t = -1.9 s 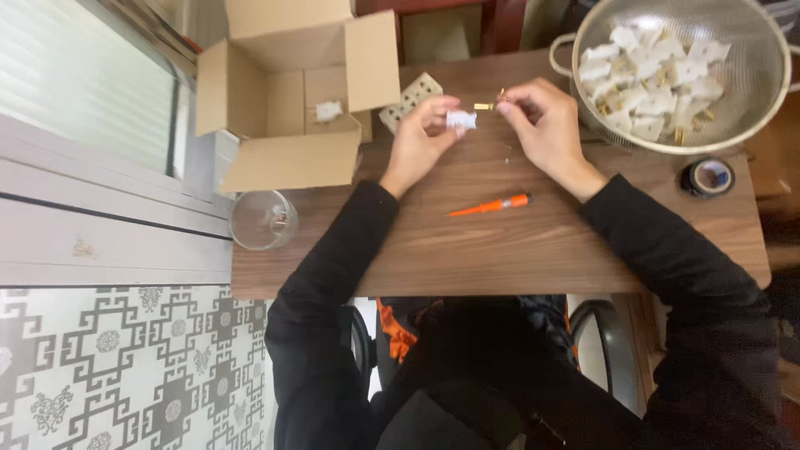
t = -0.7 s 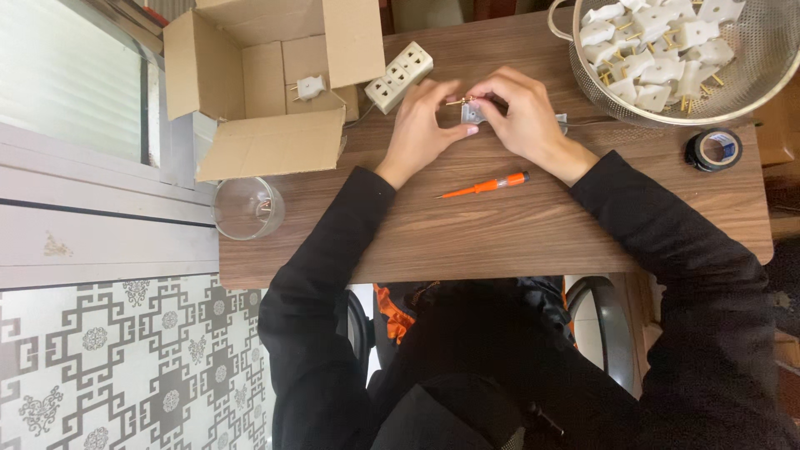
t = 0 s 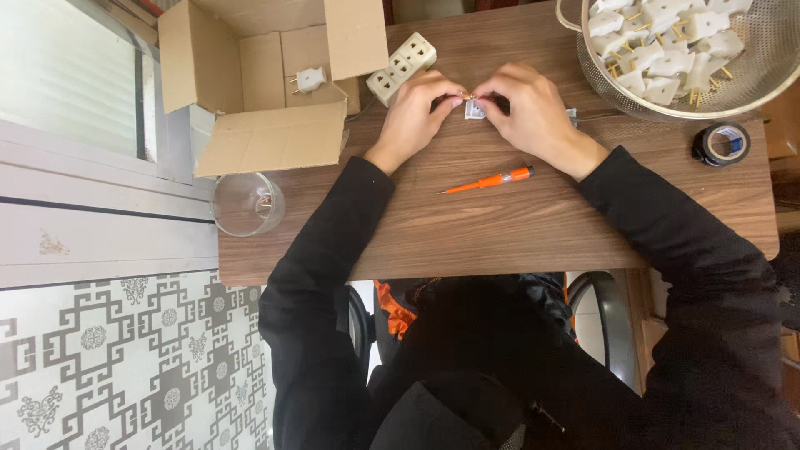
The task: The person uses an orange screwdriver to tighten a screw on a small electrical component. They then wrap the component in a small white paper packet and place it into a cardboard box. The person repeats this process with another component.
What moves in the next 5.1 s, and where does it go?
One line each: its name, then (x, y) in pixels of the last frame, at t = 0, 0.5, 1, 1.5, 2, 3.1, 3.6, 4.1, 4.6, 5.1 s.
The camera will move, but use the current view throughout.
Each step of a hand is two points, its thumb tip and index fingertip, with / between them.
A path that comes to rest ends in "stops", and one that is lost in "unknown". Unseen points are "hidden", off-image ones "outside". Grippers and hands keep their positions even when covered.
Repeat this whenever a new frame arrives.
white plug casing half: (475, 110) (475, 110) (475, 110) (475, 110) (475, 110) (475, 110) (485, 104) (495, 98) (511, 82) (530, 64)
white plug casing half: (571, 116) (571, 116) (571, 116) (571, 116) (571, 116) (573, 126) (493, 98) (492, 82) (489, 92) (477, 112)
wire with brass plug pins: (469, 96) (473, 99) (474, 97) (477, 93) (477, 90) (522, 31) (520, 32) (514, 38) (500, 56) (468, 98)
left hand: (460, 98)/(466, 97) (463, 103)/(469, 100) (464, 103)/(466, 100) (465, 106)/(473, 106) (474, 124)/(471, 107) (575, 142)/(566, 111) (496, 107)/(502, 80) (489, 91)/(491, 74) (490, 94)/(489, 84) (456, 136)/(451, 97)
right hand: (479, 100)/(478, 95) (483, 102)/(482, 99) (485, 100)/(483, 98) (488, 98)/(487, 101) (491, 94)/(487, 96) (539, 29)/(537, 35) (536, 31)/(534, 38) (527, 36)/(529, 40) (516, 52)/(515, 55) (480, 97)/(482, 97)

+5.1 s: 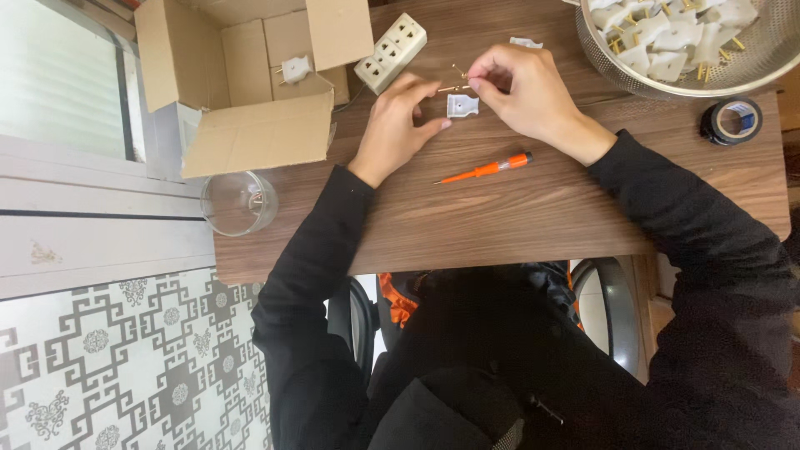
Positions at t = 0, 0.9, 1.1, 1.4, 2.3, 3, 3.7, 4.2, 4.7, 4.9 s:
left hand: (449, 124)/(441, 83) (449, 100)/(458, 86) (448, 95)/(455, 73) (446, 82)/(457, 67) (447, 87)/(448, 45) (456, 102)/(461, 81) (459, 111)/(463, 59) (456, 114)/(462, 56) (456, 113)/(455, 50) (450, 109)/(439, 52)
right hand: (471, 82)/(473, 81) (473, 91)/(473, 89) (475, 87)/(468, 86) (477, 87)/(469, 84) (498, 80)/(479, 78) (484, 93)/(479, 87) (479, 98)/(477, 95) (474, 94)/(474, 96) (476, 100)/(477, 102) (476, 101)/(478, 102)

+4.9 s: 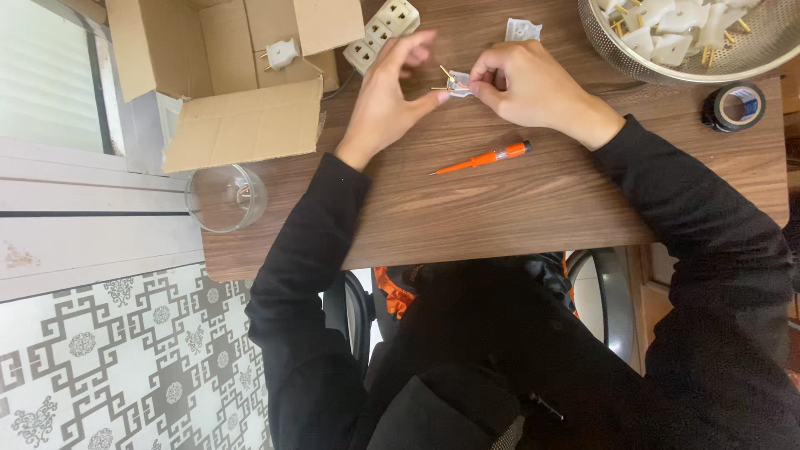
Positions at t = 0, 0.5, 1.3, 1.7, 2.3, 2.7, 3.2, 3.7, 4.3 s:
left hand: (446, 96)/(435, 35) (445, 92)/(446, 93) (448, 89)/(446, 82) (446, 74)/(449, 71) (445, 76)/(449, 73) (447, 78)/(448, 81) (444, 83)/(448, 78) (449, 94)/(448, 88) (447, 85)/(443, 94)
right hand: (473, 87)/(475, 88) (465, 83)/(471, 82) (461, 82)/(466, 79) (460, 83)/(464, 81) (466, 93)/(457, 79) (472, 93)/(448, 76) (466, 97)/(453, 79) stops

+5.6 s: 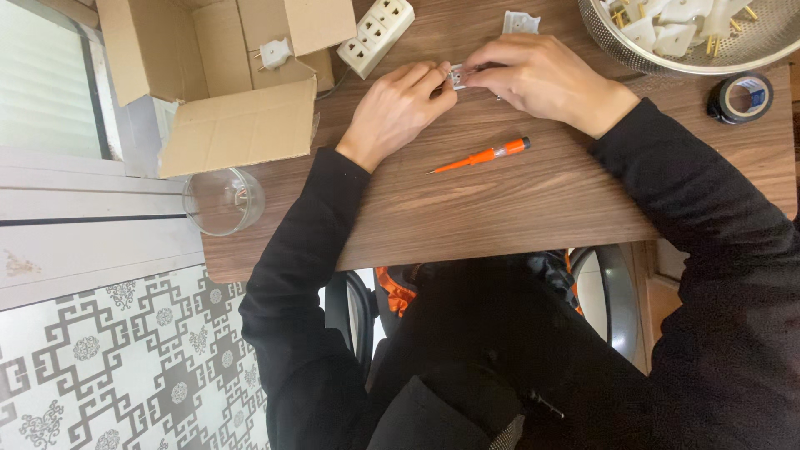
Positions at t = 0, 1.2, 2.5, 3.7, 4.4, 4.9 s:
right hand: (481, 77)/(464, 83) (483, 79)/(481, 73) (463, 89)/(459, 82) (465, 92)/(455, 73) (464, 89)/(458, 74) (540, 35)/(528, 3)

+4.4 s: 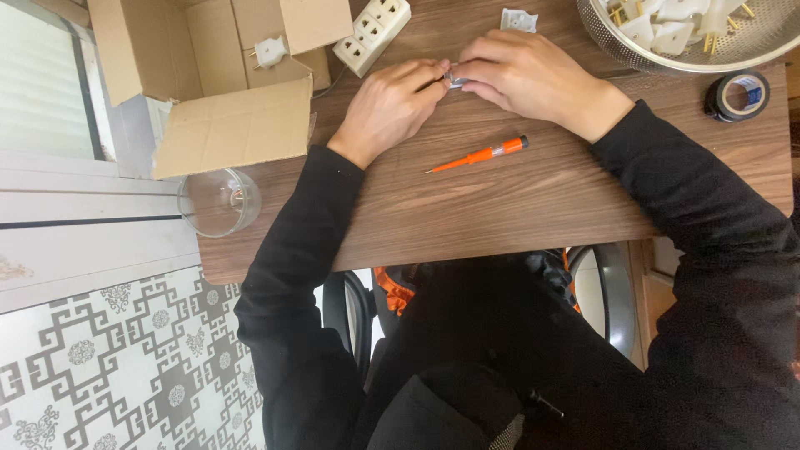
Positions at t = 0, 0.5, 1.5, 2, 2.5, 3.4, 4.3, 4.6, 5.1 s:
white plug casing half: (519, 20) (510, 22) (492, 41) (455, 73) (453, 75) (453, 78) (458, 52) (457, 58) (470, 53)
white plug casing half: (456, 77) (464, 76) (461, 75) (455, 80) (453, 81) (454, 82) (458, 57) (457, 63) (470, 58)
wire with brass plug pins: (451, 76) (463, 74) (460, 72) (443, 77) (441, 75) (437, 80) (443, 52) (439, 54) (457, 53)
left hand: (439, 89)/(442, 84) (444, 89)/(441, 90) (440, 91)/(440, 88) (446, 92)/(445, 90) (448, 92)/(447, 81) (448, 87)/(451, 65) (461, 74)/(437, 19) (455, 67)/(440, 29) (465, 74)/(437, 18)
right hand: (462, 87)/(455, 72) (537, 32)/outside (494, 50)/(495, 39) (458, 82)/(456, 74) (455, 87)/(454, 77) (449, 90)/(455, 74) (464, 63)/(470, 55) (448, 79)/(456, 60) (468, 64)/(469, 41)

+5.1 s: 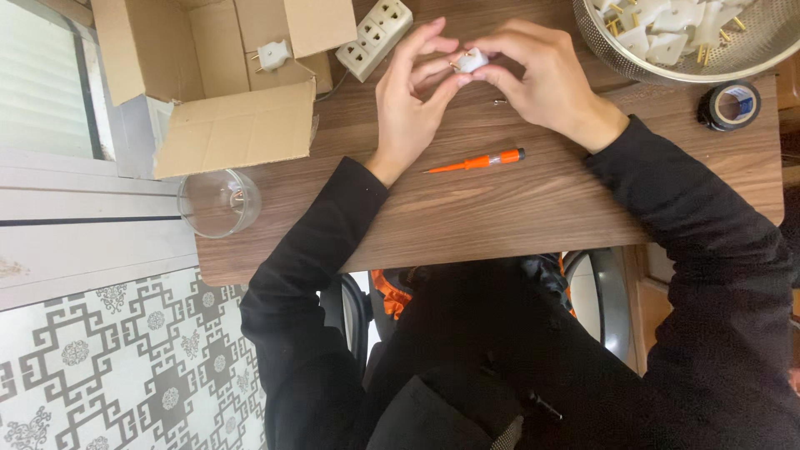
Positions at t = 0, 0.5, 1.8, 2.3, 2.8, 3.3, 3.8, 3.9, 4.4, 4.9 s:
wire with brass plug pins: (460, 59) (455, 71) (443, 39) (444, 44) (452, 61) (450, 60) (454, 63) (453, 63) (439, 51) (436, 50)
left hand: (467, 79)/(441, 24) (474, 84)/(461, 46) (454, 57)/(460, 47) (458, 58)/(463, 49) (466, 73)/(471, 59) (466, 73)/(468, 51) (473, 76)/(468, 34) (471, 76)/(471, 47) (459, 65)/(457, 37) (454, 62)/(455, 35)
right hand: (470, 69)/(471, 47) (466, 72)/(467, 56) (470, 70)/(478, 61) (476, 67)/(483, 71) (486, 69)/(493, 70) (485, 65)/(490, 63) (490, 60)/(496, 60) (488, 61)/(493, 59) (499, 105)/(508, 100) (495, 107)/(499, 105)

